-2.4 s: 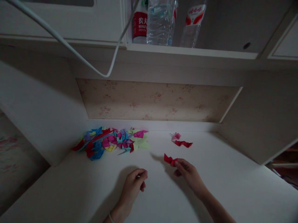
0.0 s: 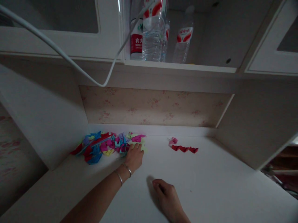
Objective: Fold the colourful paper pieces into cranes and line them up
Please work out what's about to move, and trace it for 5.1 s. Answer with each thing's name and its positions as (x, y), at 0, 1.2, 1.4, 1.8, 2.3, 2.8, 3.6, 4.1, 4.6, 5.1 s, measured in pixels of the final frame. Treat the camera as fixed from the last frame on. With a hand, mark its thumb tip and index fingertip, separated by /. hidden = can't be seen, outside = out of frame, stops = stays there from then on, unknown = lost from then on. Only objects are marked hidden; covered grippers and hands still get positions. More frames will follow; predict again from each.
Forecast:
large light green origami: (141, 145) (142, 141) (145, 158) (145, 176) (143, 181) (143, 182) (153, 192) (186, 191) (197, 188) (200, 190)
left hand: (141, 155)/(143, 155) (140, 147)/(142, 144) (143, 162)/(146, 157) (144, 185)/(147, 177) (142, 180)/(146, 179) (143, 181)/(147, 179) (152, 190)/(157, 189) (183, 195)/(186, 201) (185, 203)/(184, 202) (147, 187)/(149, 190)
right hand: (154, 182)/(151, 186) (157, 179)/(154, 180) (159, 174)/(154, 167) (150, 176)/(147, 174) (150, 180)/(147, 180) (150, 180)/(147, 180) (161, 194)/(161, 175) (197, 192)/(192, 179) (203, 183)/(198, 176) (203, 178)/(200, 177)

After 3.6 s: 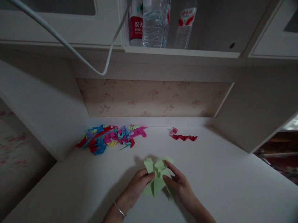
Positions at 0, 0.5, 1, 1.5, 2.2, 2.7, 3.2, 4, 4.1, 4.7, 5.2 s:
large light green origami: (157, 175) (187, 173) (196, 170) stops
light blue paper crane: (126, 143) (126, 143) (126, 143) (126, 143) (126, 143) (126, 143) (126, 143) (126, 143) (125, 144) (148, 161) (151, 161)
left hand: (157, 173)/(160, 172) (185, 176)/(187, 181) (186, 183)/(185, 182) (152, 171)/(153, 174) (147, 167)/(145, 174) (148, 167)/(146, 176) (140, 159)/(139, 168) (126, 143)/(127, 148) (124, 144)/(125, 148) (146, 160)/(146, 162) (149, 163)/(150, 163)
right hand: (165, 176)/(164, 161) (197, 173)/(192, 163) (202, 166)/(197, 160) (203, 161)/(200, 161) (150, 168)/(150, 178) (152, 168)/(153, 178) (153, 166)/(154, 176) (154, 164)/(154, 174) (154, 165)/(155, 175) (155, 163)/(151, 158) (154, 166)/(153, 162)

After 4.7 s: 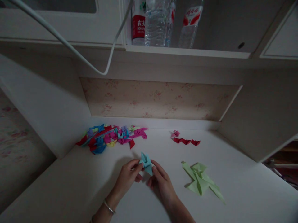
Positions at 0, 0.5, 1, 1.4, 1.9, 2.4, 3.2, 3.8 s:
light blue paper crane: (146, 164) (150, 164) (149, 163) (149, 163) (149, 163) (149, 163) (151, 165) (170, 158)
left hand: (144, 163)/(145, 164) (147, 166)/(149, 166) (147, 165)/(148, 164) (146, 166)/(148, 164) (147, 165)/(148, 164) (147, 166)/(148, 166) (147, 166)/(148, 166) (176, 172)/(176, 165)
right hand: (154, 166)/(150, 161) (152, 169)/(152, 165) (153, 168)/(152, 166) (153, 168)/(151, 166) (153, 168)/(152, 166) (155, 167)/(153, 166) (156, 169)/(153, 168) (173, 170)/(172, 160)

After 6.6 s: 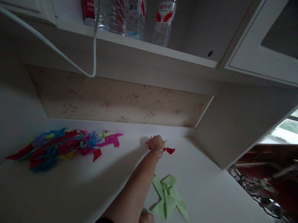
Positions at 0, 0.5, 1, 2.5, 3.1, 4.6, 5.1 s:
light blue paper crane: (164, 142) (162, 143) (159, 144) (157, 139) (157, 139) hidden (160, 138)
left hand: (162, 141)/(160, 141) (163, 147)/(160, 150) (98, 181)/(92, 194) (91, 184)/(87, 198) (92, 184)/(88, 197) (91, 182)/(86, 196) (92, 181)/(88, 194)

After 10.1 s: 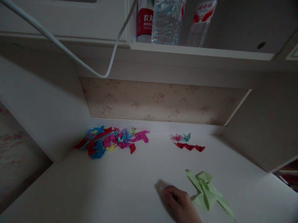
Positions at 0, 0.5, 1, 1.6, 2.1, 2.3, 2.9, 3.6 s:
magenta origami: (141, 136) (141, 136) (141, 136) (141, 136) (141, 136) (141, 136) (143, 136) (160, 160)
right hand: (165, 191)/(164, 199) (165, 191)/(164, 199) (165, 191)/(164, 198) (164, 191)/(163, 198) (163, 192)/(162, 199) (164, 191)/(163, 198) (167, 189)/(166, 198) (177, 166)/(163, 166)

